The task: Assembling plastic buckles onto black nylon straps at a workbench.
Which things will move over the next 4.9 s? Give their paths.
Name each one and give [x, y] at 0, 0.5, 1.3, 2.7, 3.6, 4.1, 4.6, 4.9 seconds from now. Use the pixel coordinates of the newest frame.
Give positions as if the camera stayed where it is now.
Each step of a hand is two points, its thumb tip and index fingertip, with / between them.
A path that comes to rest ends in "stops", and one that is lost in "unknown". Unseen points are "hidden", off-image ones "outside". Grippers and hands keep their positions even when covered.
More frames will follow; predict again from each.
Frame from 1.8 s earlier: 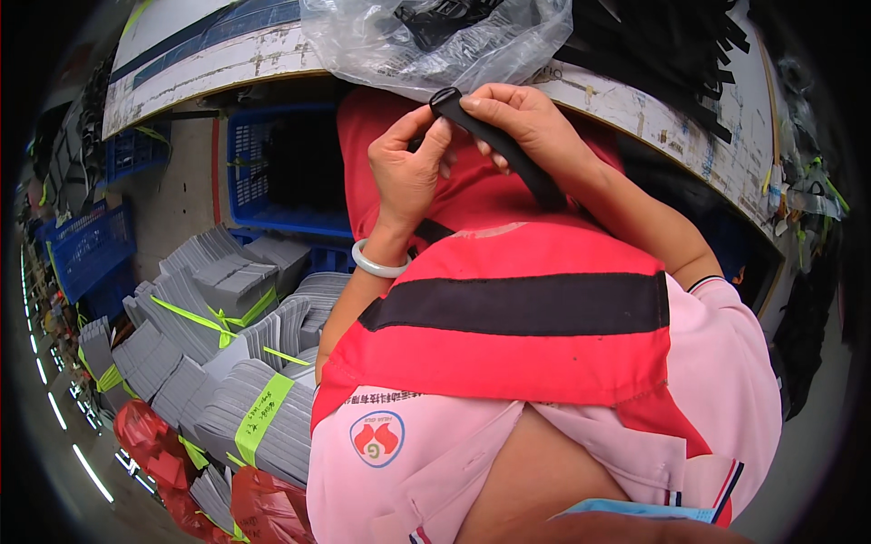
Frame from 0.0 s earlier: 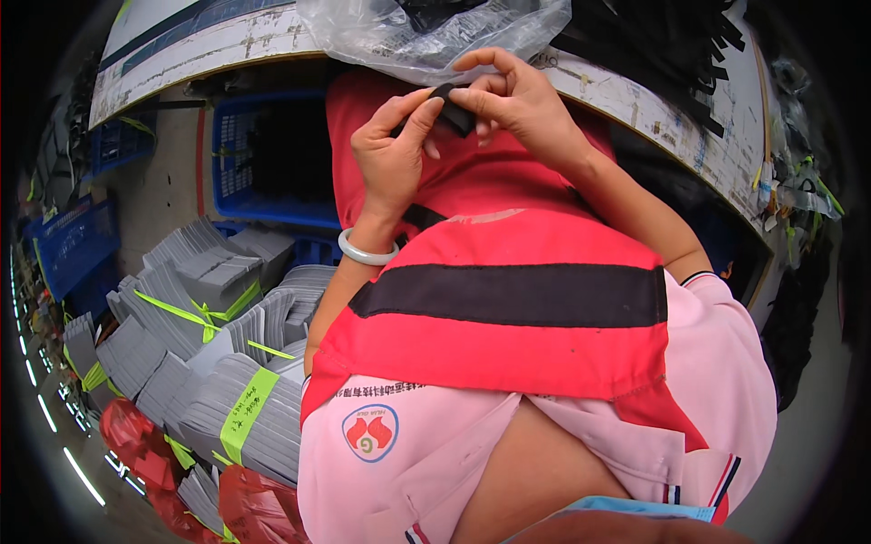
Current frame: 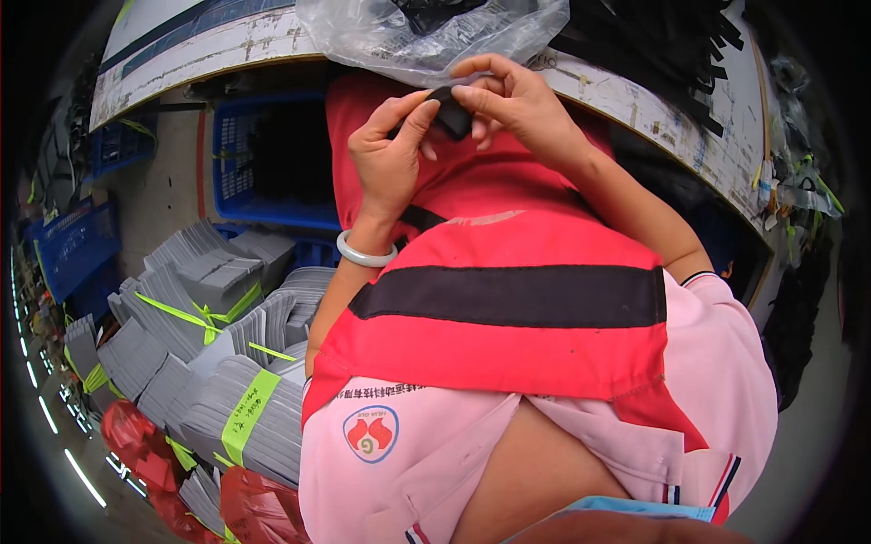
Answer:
black nylon strap: [455, 118] [331, 166] hidden hidden hidden hidden hidden hidden
black nylon strap: hidden [556, 46] [474, 127] [457, 137] [457, 135] [457, 140] [363, 149] hidden
black plastic buckle: hidden [220, 228] [407, 125] [430, 126] [433, 118] [443, 126] [316, 151] hidden
left hand: [435, 109]/[436, 96] [211, 200]/[216, 184] [423, 129]/[429, 106] [418, 126]/[434, 105] [422, 120]/[420, 106] [430, 136]/[433, 123] [259, 150]/[253, 139] [284, 97]/[271, 76]
right hand: [458, 96]/[456, 88] [560, 58]/[559, 43] [472, 116]/[466, 122] [443, 114]/[437, 121] [454, 123]/[450, 113] [452, 111]/[445, 126] [441, 159]/[427, 147] [453, 160]/[440, 152]

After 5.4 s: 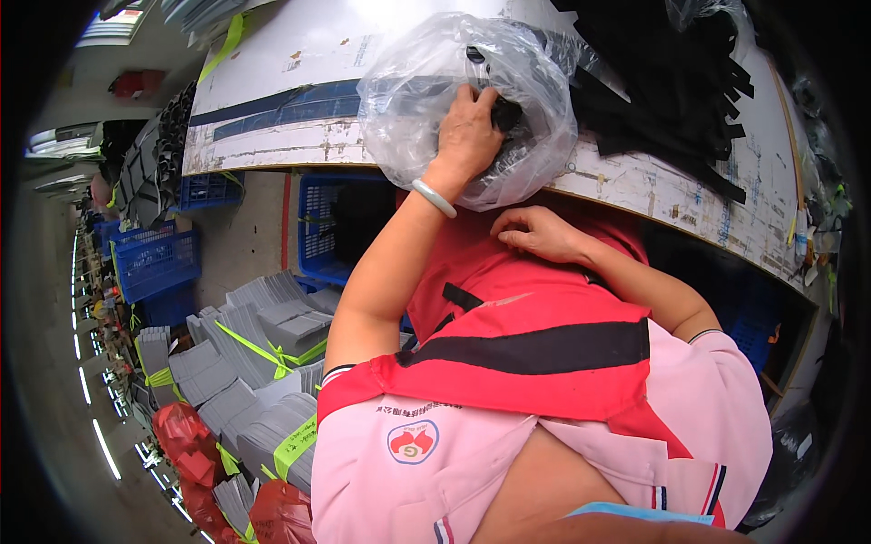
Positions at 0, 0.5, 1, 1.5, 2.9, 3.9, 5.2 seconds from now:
handful of black plastic buckles: [504, 114] [393, 78] [470, 211] [496, 257] [482, 227] [468, 258] [406, 269]
black plastic buckle: hidden hidden [508, 175] [509, 207] [507, 203] [485, 207] hidden
black nylon strap: hidden hidden hidden hidden [556, 253] [536, 257] hidden
left hand: [503, 121]/[492, 98] [391, 61]/[401, 59] [472, 178]/[486, 157] [507, 215]/[515, 214] [506, 224]/[501, 210] [478, 209]/[485, 202] [383, 232]/[395, 221]
right hand: [503, 241]/[495, 238] [505, 243]/[497, 238] [518, 183]/[524, 197] [541, 209]/[540, 205] [521, 211]/[522, 222] [494, 224]/[491, 212] [437, 266]/[440, 267]

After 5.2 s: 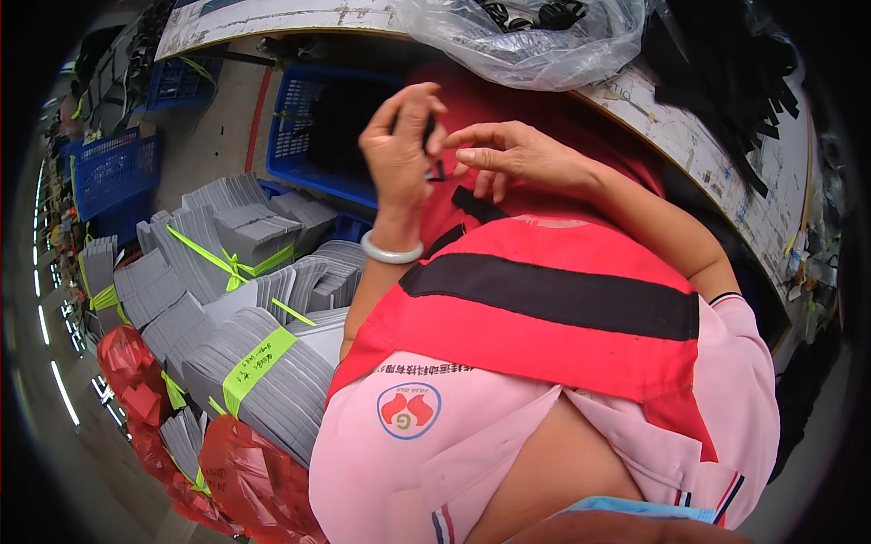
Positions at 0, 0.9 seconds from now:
handful of black plastic buckles: [429, 147] [512, 150]
left hand: [411, 93]/[426, 88] [519, 115]/[537, 136]
right hand: [467, 150]/[464, 157] [658, 85]/[658, 80]

